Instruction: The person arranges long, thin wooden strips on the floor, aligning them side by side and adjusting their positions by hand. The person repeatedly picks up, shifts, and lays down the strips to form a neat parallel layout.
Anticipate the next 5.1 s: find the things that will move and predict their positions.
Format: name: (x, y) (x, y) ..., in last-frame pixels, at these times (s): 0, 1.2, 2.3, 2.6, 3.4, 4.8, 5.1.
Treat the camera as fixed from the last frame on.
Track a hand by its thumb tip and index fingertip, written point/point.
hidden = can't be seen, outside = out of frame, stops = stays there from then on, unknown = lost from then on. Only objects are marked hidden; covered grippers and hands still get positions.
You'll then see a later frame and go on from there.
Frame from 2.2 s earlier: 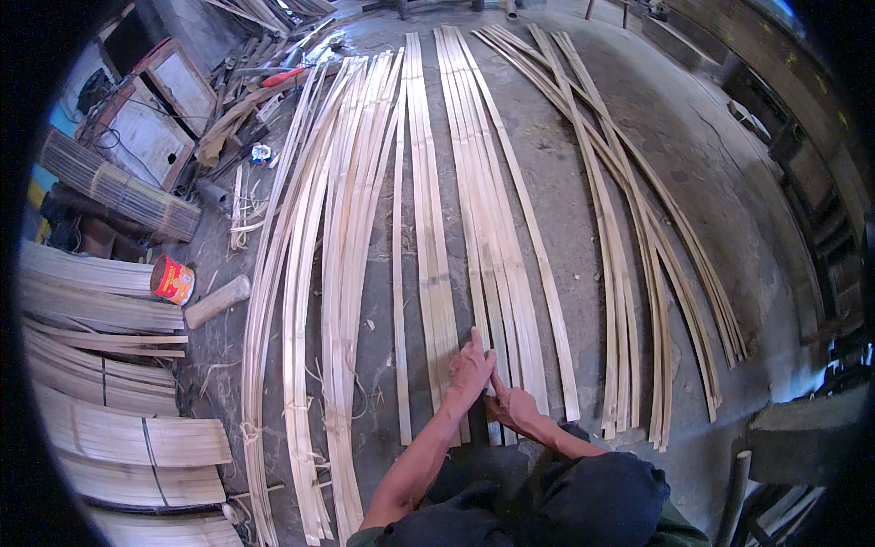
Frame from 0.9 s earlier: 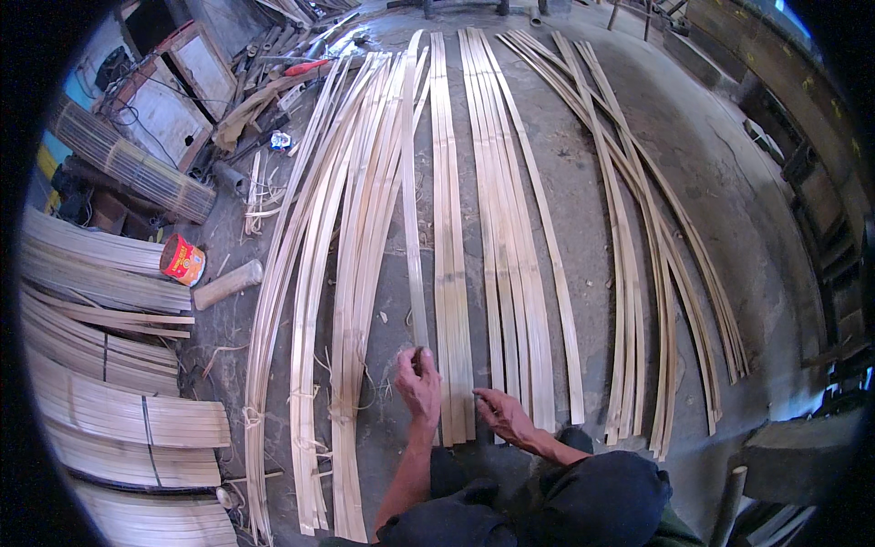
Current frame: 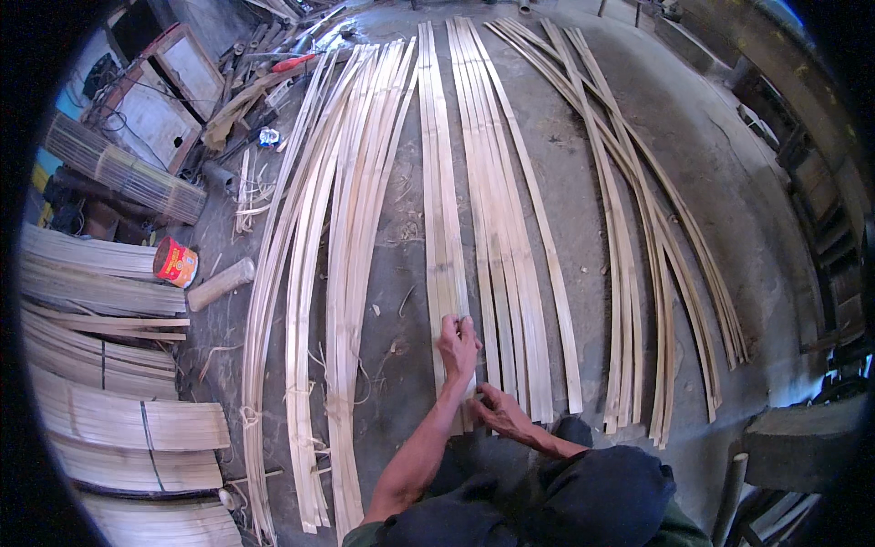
long thin bamboo strip: (455, 232) (461, 229) (461, 263) (460, 265) (457, 232) stops
long thin bamboo strip: (543, 222) (543, 222) (543, 222) (543, 222) (543, 222) (546, 220) (522, 222)
left hand: (468, 319)/(465, 324) (474, 327)/(471, 326) (460, 347)/(452, 320) unknown
right hand: (470, 403)/(474, 399) (476, 406)/(487, 366) (474, 417)/(486, 375) (473, 417)/(484, 376) (476, 409)/(484, 375) (545, 376)/(565, 349) (517, 370)/(531, 344)

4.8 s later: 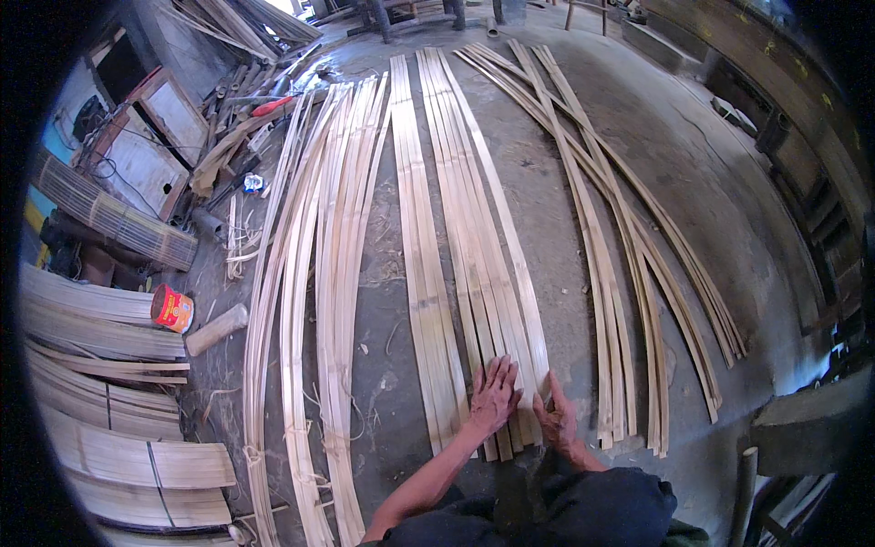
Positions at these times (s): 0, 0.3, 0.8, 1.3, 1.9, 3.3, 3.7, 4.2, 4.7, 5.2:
long thin bamboo strip: (515, 250) (491, 256) stops
long thin bamboo strip: hidden (466, 248) (444, 257) (450, 260) (451, 277) (429, 259) (407, 263) (399, 269) (402, 267) (459, 255)
left hand: (519, 392)/(514, 364) (493, 352)/(482, 340) (468, 359)/(460, 352) (476, 364)/(452, 338) (472, 369)/(450, 342) (459, 353)/(432, 337) (429, 364)/(406, 347) (422, 376)/(400, 358) (426, 371)/(402, 355) (488, 349)/(467, 333)
right hand: (536, 399)/(554, 370) (508, 395)/(519, 368) (466, 410)/(478, 378) (474, 412)/(483, 381) (470, 418)/(479, 384) (483, 413)/(484, 394) (480, 417)/(479, 405) (481, 420)/(478, 411) (481, 421)/(477, 411) (491, 413)/(497, 386)

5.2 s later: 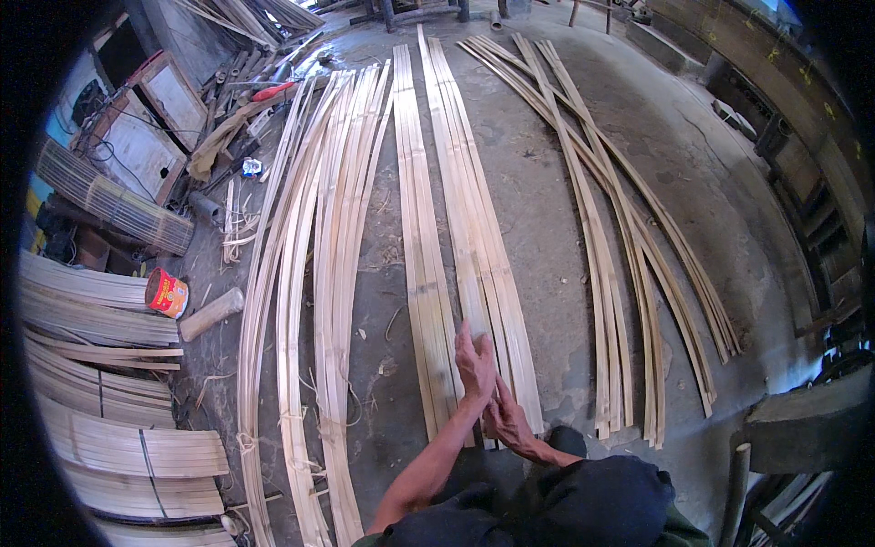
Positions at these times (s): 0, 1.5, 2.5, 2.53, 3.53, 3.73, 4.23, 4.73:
long thin bamboo strip: (459, 242) (511, 264) (496, 237) stops
left hand: (486, 337)/(465, 320) (513, 376)/(507, 347) (485, 366)/(464, 345) (484, 366)/(464, 345) (465, 350)/(469, 345) (466, 351)/(469, 358) (467, 353)/(470, 360) (472, 355)/(470, 350)
right hand: (488, 401)/(495, 374) (526, 399)/(534, 372) (505, 398)/(520, 371) (505, 399)/(520, 370) (474, 412)/(485, 376) (472, 416)/(483, 380) (474, 416)/(483, 381) (482, 415)/(488, 385)

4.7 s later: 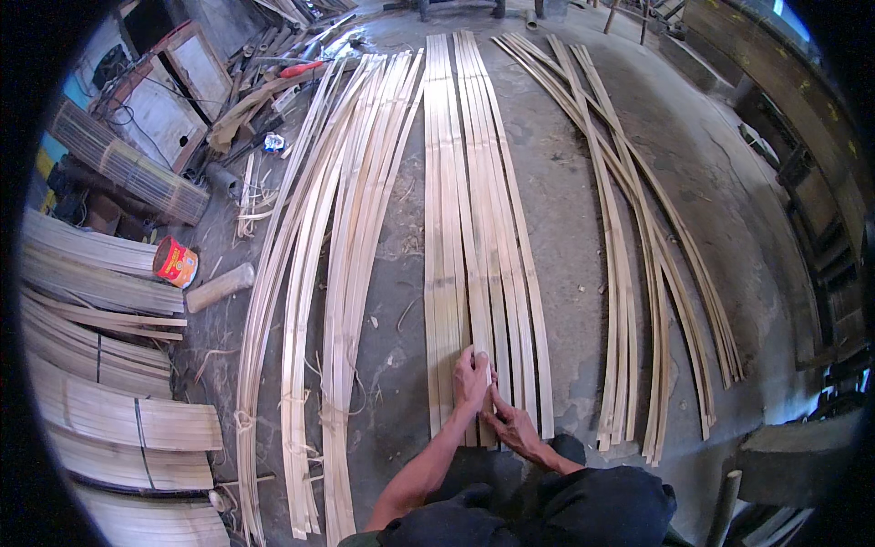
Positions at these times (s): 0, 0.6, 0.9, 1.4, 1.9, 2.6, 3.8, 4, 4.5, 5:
long thin bamboo strip: (472, 242) (462, 241) (450, 234) (418, 240) (430, 242) (428, 246) (417, 247) (423, 240) (450, 238) (509, 231)
left hand: (483, 354)/(481, 348) (481, 356)/(461, 340) (461, 344)/(444, 330) (427, 355)/(410, 343) (436, 357)/(420, 342) (434, 368)/(427, 352) (430, 374)/(412, 357) (439, 370)/(420, 353) (470, 361)/(451, 345) (524, 355)/(511, 328)
right hand: (487, 415)/(496, 385) (490, 413)/(492, 392) (493, 413)/(487, 405) (490, 416)/(482, 408) (490, 417)/(486, 411) (491, 416)/(487, 412) (491, 416)/(485, 413) (493, 417)/(488, 412) (493, 416)/(486, 412) (523, 395)/(523, 382)

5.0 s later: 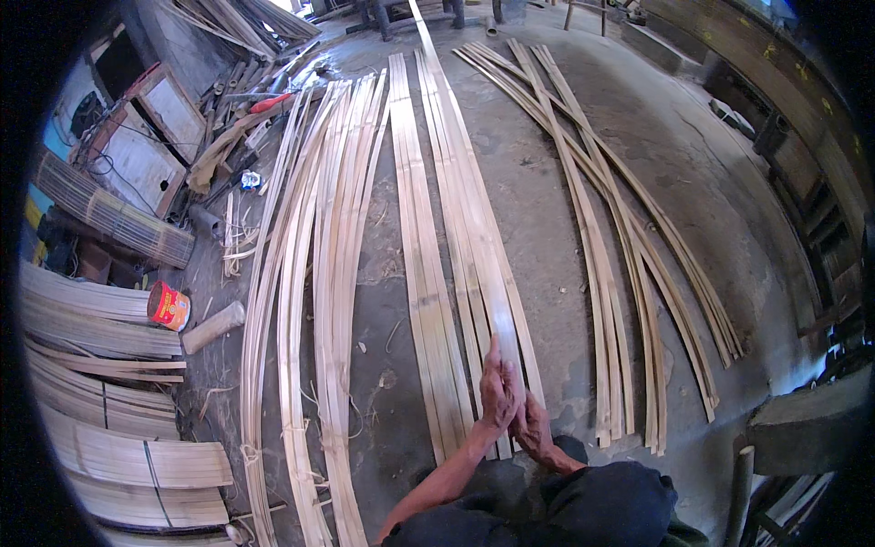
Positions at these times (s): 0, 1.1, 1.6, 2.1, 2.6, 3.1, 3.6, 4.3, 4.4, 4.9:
long thin bamboo strip: (500, 253) (505, 256) (479, 250) (469, 261) (476, 271) (488, 260) (504, 257) (514, 259) stops
long thin bamboo strip: (483, 243) (523, 254) (511, 254) (504, 257) (508, 267) (527, 257) stops
left hand: (510, 363)/(494, 339) (530, 373)/(525, 365) (494, 361)/(492, 357) (483, 369)/(479, 366) (485, 368)/(478, 363) (499, 366)/(493, 360) (522, 365)/(517, 359) (522, 392)/(516, 364) stops
right hand: (515, 402)/(514, 389) (542, 395)/(559, 367) (543, 394)/(547, 376) (524, 412)/(537, 384) (526, 412)/(538, 386) (556, 387)/(568, 363) (538, 399)/(536, 379) (531, 410)/(539, 384) stops

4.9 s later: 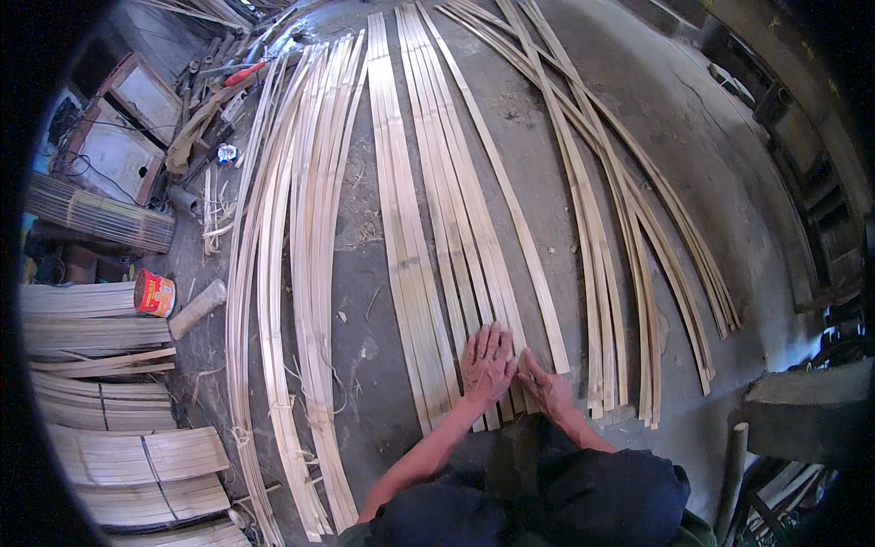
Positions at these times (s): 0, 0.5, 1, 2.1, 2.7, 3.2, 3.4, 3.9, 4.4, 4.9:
long thin bamboo strip: (518, 215) (512, 197) (509, 199) (507, 229) (512, 207) (422, 225) stops
left hand: (512, 360)/(505, 330) (519, 361)/(515, 332) (523, 366)/(517, 333) (524, 364)/(513, 330) (518, 347)/(506, 322) (451, 320)/(434, 302) (449, 330)/(431, 310) (459, 333)/(435, 311) (460, 341)/(438, 318) (464, 339)/(438, 318)
right hand: (521, 378)/(528, 350) (539, 362)/(551, 336) (546, 352)/(558, 331) (533, 382)/(543, 359) (542, 374)/(558, 347) (456, 389)/(468, 351) (457, 400)/(465, 360) (461, 401)/(472, 361) (462, 409)/(473, 370) (461, 410)/(474, 367)

